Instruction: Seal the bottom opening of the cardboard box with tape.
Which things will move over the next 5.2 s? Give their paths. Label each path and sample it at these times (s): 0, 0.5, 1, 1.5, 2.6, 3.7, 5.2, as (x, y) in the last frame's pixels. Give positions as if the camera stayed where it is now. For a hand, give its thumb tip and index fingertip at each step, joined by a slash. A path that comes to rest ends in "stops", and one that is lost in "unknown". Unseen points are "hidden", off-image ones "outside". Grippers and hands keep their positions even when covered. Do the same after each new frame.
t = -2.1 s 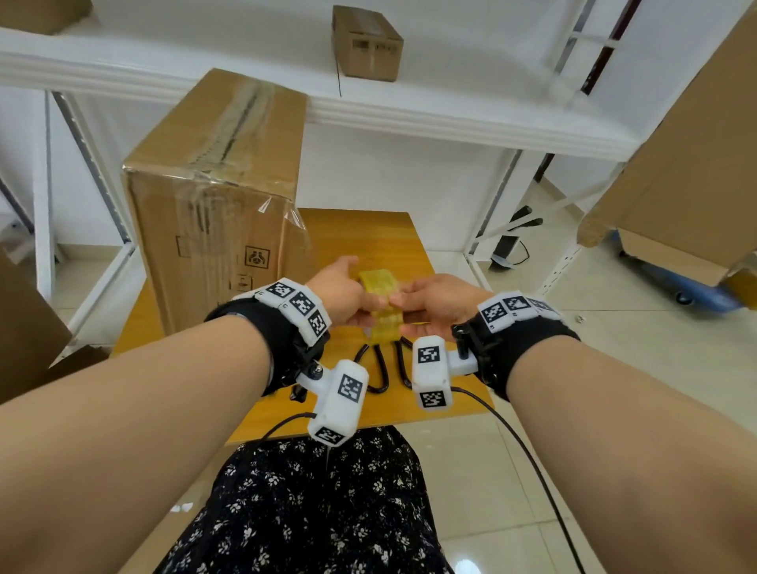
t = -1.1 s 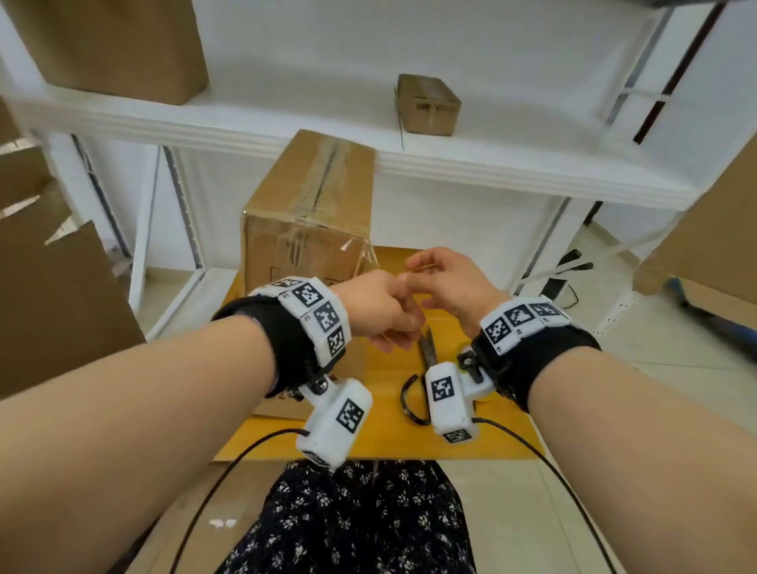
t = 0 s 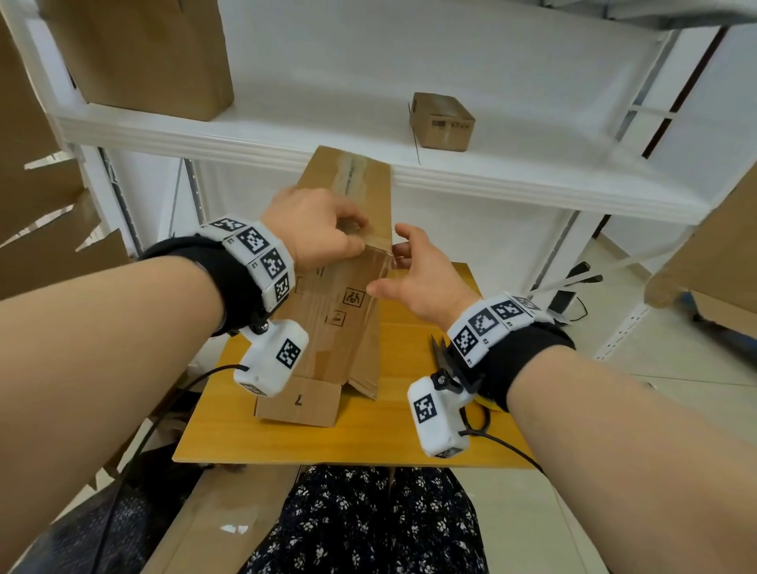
tall brown cardboard box: (335, 284) (342, 286) (344, 287) (343, 286) (341, 289) (340, 289) (358, 286)
left hand: (365, 241)/(371, 224) (373, 254)/(382, 218) (374, 253)/(381, 220) (374, 255)/(379, 222) (373, 254)/(378, 221) (373, 249)/(376, 224) (360, 256)/(315, 185)
right hand: (366, 284)/(396, 227) (384, 275)/(402, 278) (390, 273)/(408, 279) (386, 278)/(387, 283) (374, 290)/(391, 300) (367, 277)/(382, 283) (373, 269)/(404, 279)

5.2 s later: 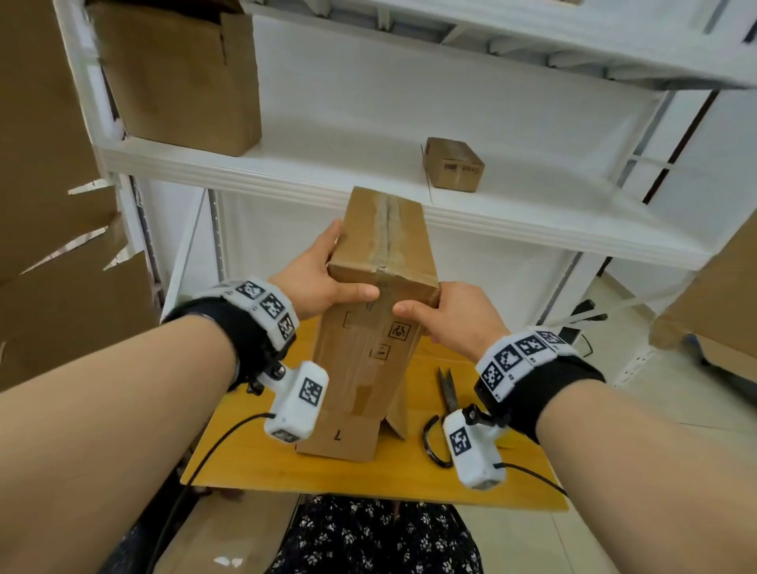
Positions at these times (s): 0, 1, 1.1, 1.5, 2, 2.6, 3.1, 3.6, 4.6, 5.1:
tall brown cardboard box: (373, 317) (375, 322) (377, 323) (367, 322) (365, 320) (372, 326) (388, 272) (394, 315) (376, 313) (380, 317)
left hand: (379, 290)/(339, 223) (341, 287)/(352, 245) (343, 278)/(353, 246) (388, 271)/(369, 239) (343, 219)/(342, 261) (342, 284)/(351, 265) (332, 167)/(366, 231) (284, 146)/(346, 232) (306, 193)/(342, 228) (321, 208)/(345, 236)
right hand: (390, 303)/(417, 312) (405, 318)/(420, 323) (410, 303)/(419, 317) (392, 274)/(411, 317) (392, 282)/(393, 293) (398, 274)/(402, 279) (402, 283)/(424, 241) (429, 269)/(443, 218) (451, 232)/(426, 251) (455, 260)/(439, 268)

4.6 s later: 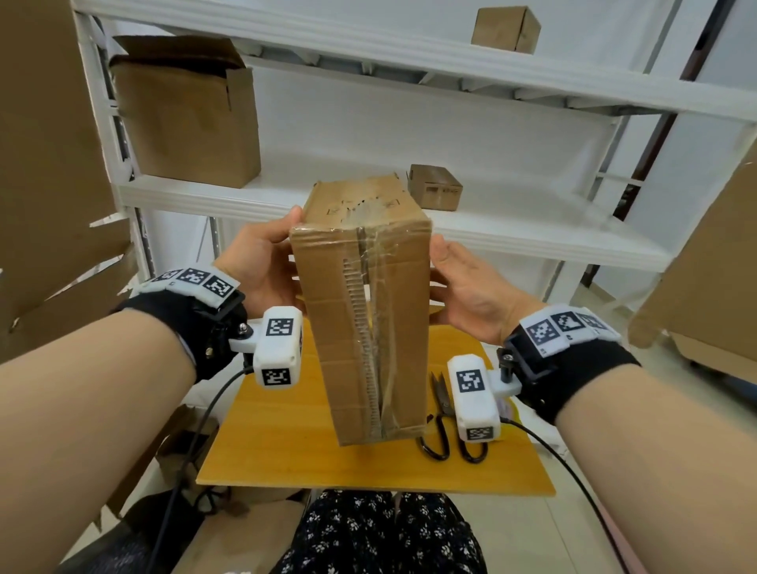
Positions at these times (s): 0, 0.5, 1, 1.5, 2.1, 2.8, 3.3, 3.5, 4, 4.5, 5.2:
tall brown cardboard box: (368, 310) (371, 313) (375, 296) (381, 316) (399, 310) (379, 251) (380, 313) (384, 328) (360, 313) (354, 314) (369, 267)
left hand: (306, 213)/(336, 242) (319, 225)/(339, 248) (325, 234)/(341, 249) (336, 258)/(352, 270) (367, 269)/(382, 279) (355, 256)/(354, 263) (364, 349)/(355, 318) (341, 330)/(337, 312) (312, 269)/(338, 249) (317, 282)/(304, 275) (341, 263)/(356, 273)
right hand: (424, 239)/(408, 258) (429, 261)/(419, 271) (434, 259)/(422, 265) (434, 270)/(420, 290) (427, 283)/(419, 291) (441, 361)/(432, 268) (439, 370)/(435, 333) (447, 362)/(444, 332) (408, 325)/(399, 314) (394, 273)/(399, 287) (432, 237)/(431, 232)

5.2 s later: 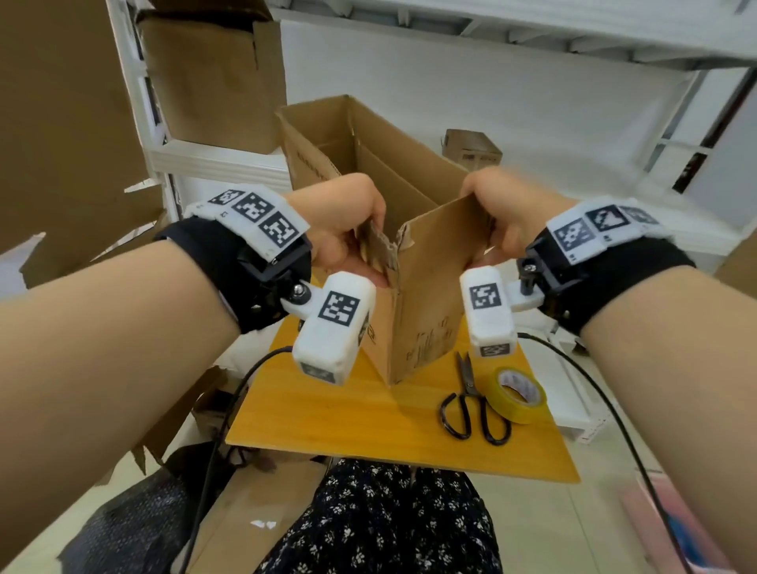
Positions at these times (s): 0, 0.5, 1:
tall brown cardboard box: (396, 243) (390, 300) (391, 287)
left hand: (367, 238)/(382, 249) (366, 211)/(358, 236) (355, 201)/(369, 235)
right hand: (466, 211)/(465, 206) (429, 245)/(430, 256) (436, 238)/(440, 260)

